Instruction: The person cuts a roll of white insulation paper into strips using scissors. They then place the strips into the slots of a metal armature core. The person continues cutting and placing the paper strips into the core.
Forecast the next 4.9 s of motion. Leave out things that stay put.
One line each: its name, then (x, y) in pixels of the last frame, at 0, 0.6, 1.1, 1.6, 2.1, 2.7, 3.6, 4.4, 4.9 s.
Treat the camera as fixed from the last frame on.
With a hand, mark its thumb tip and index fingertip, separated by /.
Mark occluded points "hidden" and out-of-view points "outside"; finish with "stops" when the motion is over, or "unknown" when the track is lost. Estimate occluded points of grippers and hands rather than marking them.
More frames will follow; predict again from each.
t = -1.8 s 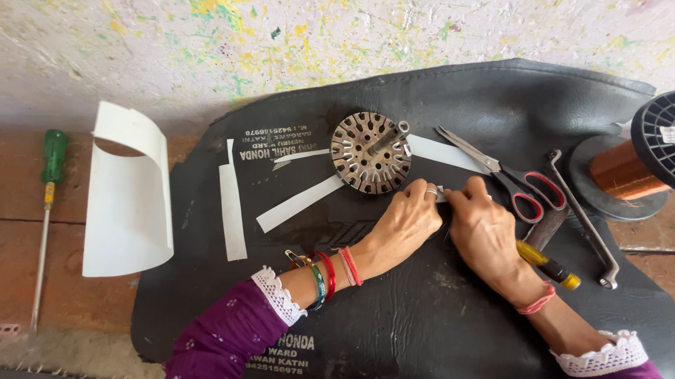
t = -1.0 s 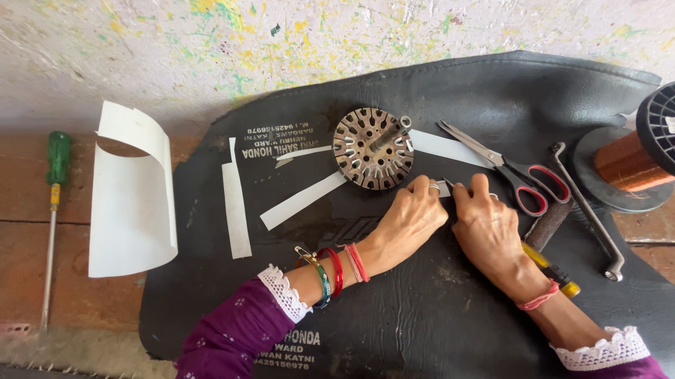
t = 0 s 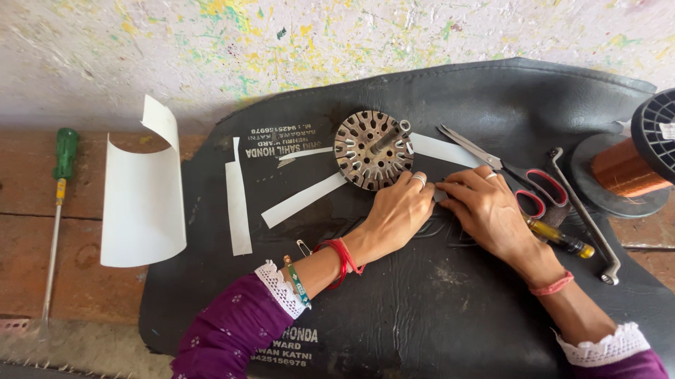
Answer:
small white insulation paper piece: (439, 195) (442, 200) (437, 195) (439, 225) (443, 224) (442, 193) (435, 198) stops
left hand: (430, 203)/(426, 192) (435, 197)/(436, 188) (432, 196)/(429, 194) (430, 185)/(431, 179) (428, 191)/(434, 178) (439, 189)/(443, 191) (431, 192)/(428, 190) (427, 191)/(421, 189) (426, 190)/(421, 191)
right hand: (447, 205)/(440, 185) (451, 196)/(452, 192) (448, 205)/(448, 195) (450, 206)/(452, 189) (445, 232)/(438, 217) (447, 203)/(455, 202) (444, 194)/(446, 189) (442, 192)/(443, 187) (435, 211)/(437, 184)

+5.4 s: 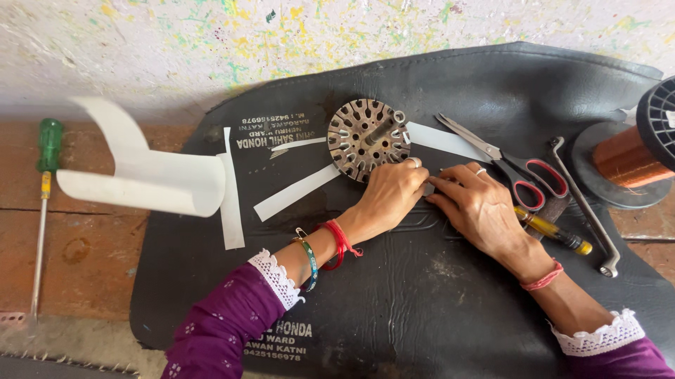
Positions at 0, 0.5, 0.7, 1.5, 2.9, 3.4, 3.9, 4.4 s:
yellow and black handled screwdriver: (537, 223) (537, 223) (537, 223) (537, 223) (537, 223) (548, 235) (539, 276) (524, 275)
left hand: (424, 183)/(418, 184) (422, 182)/(418, 184) (419, 185)/(417, 186) (415, 188)/(409, 192) (410, 206)/(407, 193) (427, 200)/(414, 199) (414, 202)/(414, 202) (431, 197)/(419, 200)
right hand: (435, 200)/(434, 180) (436, 200)/(432, 179) (435, 198)/(432, 181) (439, 199)/(432, 187) (454, 187)/(441, 173) (474, 188)/(466, 174) (461, 217)/(444, 192) (458, 235)/(450, 190)

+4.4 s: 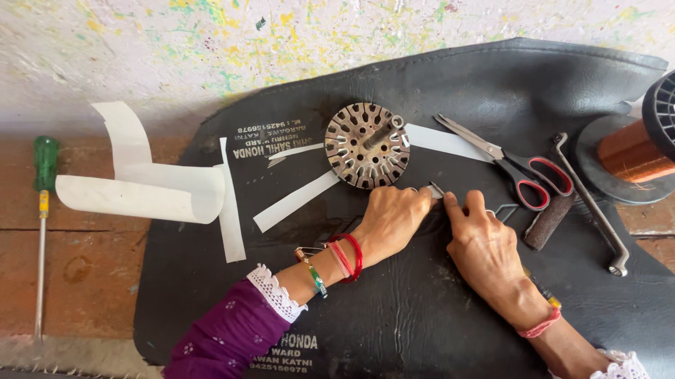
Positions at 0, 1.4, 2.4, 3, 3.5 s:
yellow and black handled screwdriver: (530, 279) (550, 279) (556, 287) (560, 287) (553, 275)
left hand: (432, 201)/(419, 204) (417, 203)/(428, 182) (431, 210)/(431, 187) (429, 213)/(421, 212) (421, 214)/(429, 199)
right hand: (461, 239)/(451, 193) (470, 234)/(444, 196) (479, 234)/(457, 207) (476, 226)/(462, 205) (474, 226)/(453, 202)

